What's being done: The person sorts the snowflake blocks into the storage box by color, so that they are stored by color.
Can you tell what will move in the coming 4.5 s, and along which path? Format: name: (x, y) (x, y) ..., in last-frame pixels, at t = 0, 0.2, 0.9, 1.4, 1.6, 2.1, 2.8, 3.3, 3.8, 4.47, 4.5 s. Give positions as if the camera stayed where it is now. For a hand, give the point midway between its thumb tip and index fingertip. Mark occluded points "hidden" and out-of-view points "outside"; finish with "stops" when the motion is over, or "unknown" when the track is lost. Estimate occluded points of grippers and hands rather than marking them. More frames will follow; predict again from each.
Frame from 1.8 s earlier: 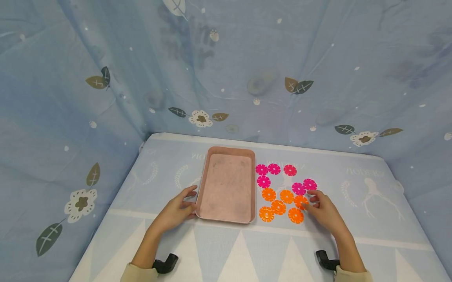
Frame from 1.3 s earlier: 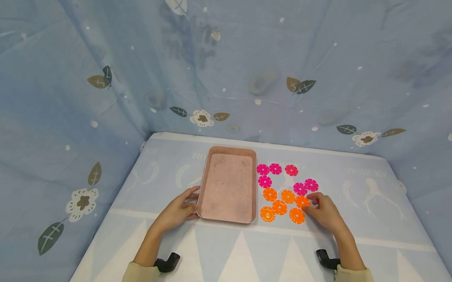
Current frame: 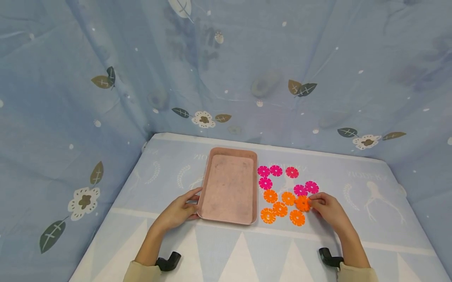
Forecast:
orange snowflake block: (303, 204) (299, 197) (270, 170) (245, 156) (236, 153) (220, 157) (218, 159) stops
right hand: (308, 201) (303, 194) (274, 167) (248, 154) (239, 151) (223, 156) (223, 157) (225, 151) (246, 153) (278, 175) (280, 176)

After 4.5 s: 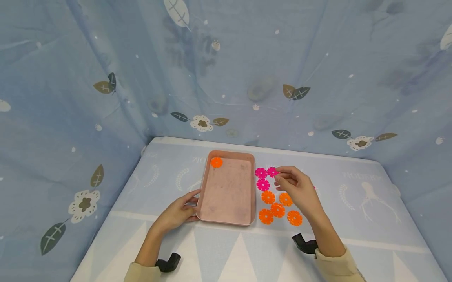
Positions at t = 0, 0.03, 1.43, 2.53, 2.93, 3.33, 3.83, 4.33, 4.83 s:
orange snowflake block: (295, 218) (295, 218) (295, 218) (295, 218) (295, 219) (289, 211) (275, 189) (254, 166) (232, 155)
right hand: (274, 175) (275, 176) (294, 217) (298, 216) (298, 215) (293, 207) (278, 187) (257, 164) (235, 155)

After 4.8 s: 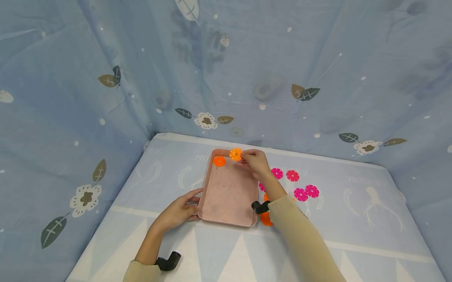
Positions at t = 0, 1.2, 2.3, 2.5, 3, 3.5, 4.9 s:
orange snowflake block: (236, 154) (232, 162) stops
right hand: (239, 154) (238, 158) (274, 169) (281, 176) (293, 187) (292, 193) (290, 201)

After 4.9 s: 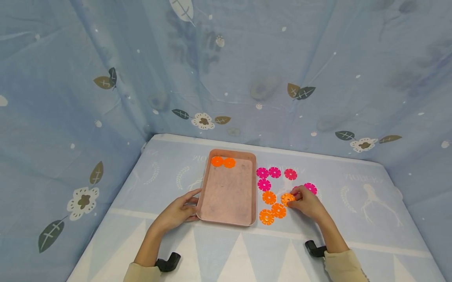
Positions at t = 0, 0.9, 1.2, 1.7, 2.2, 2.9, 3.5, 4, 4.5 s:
orange snowflake block: (288, 199) (288, 199) (286, 196) (274, 180) (261, 162) (245, 157) (243, 163) stops
right hand: (288, 200) (291, 197) (289, 192) (277, 177) (264, 160) (248, 155) (246, 159) (254, 153) (268, 163)

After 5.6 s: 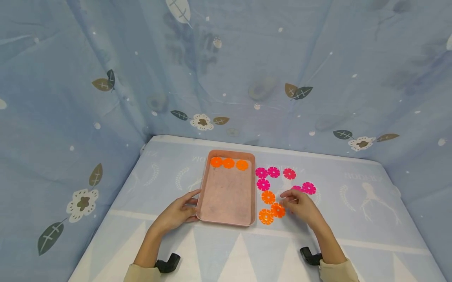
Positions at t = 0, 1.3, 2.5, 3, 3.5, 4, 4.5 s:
orange snowflake block: (278, 210) (279, 209) (272, 191) (256, 172) (230, 159) (217, 168) (214, 174)
right hand: (279, 201) (280, 209) (276, 188) (258, 169) (233, 157) (220, 166) (218, 170)

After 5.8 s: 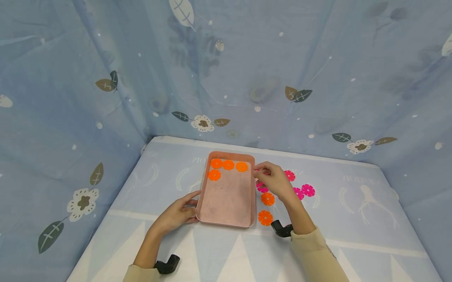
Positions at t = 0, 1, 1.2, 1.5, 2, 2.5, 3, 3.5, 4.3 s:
orange snowflake block: (268, 199) (268, 199) (268, 199) (268, 199) (268, 199) (269, 199) (269, 198) (266, 181) (246, 168)
right hand: (252, 172) (271, 190) (269, 194) (268, 197) (268, 198) (271, 195) (272, 193) (269, 177) (247, 164)

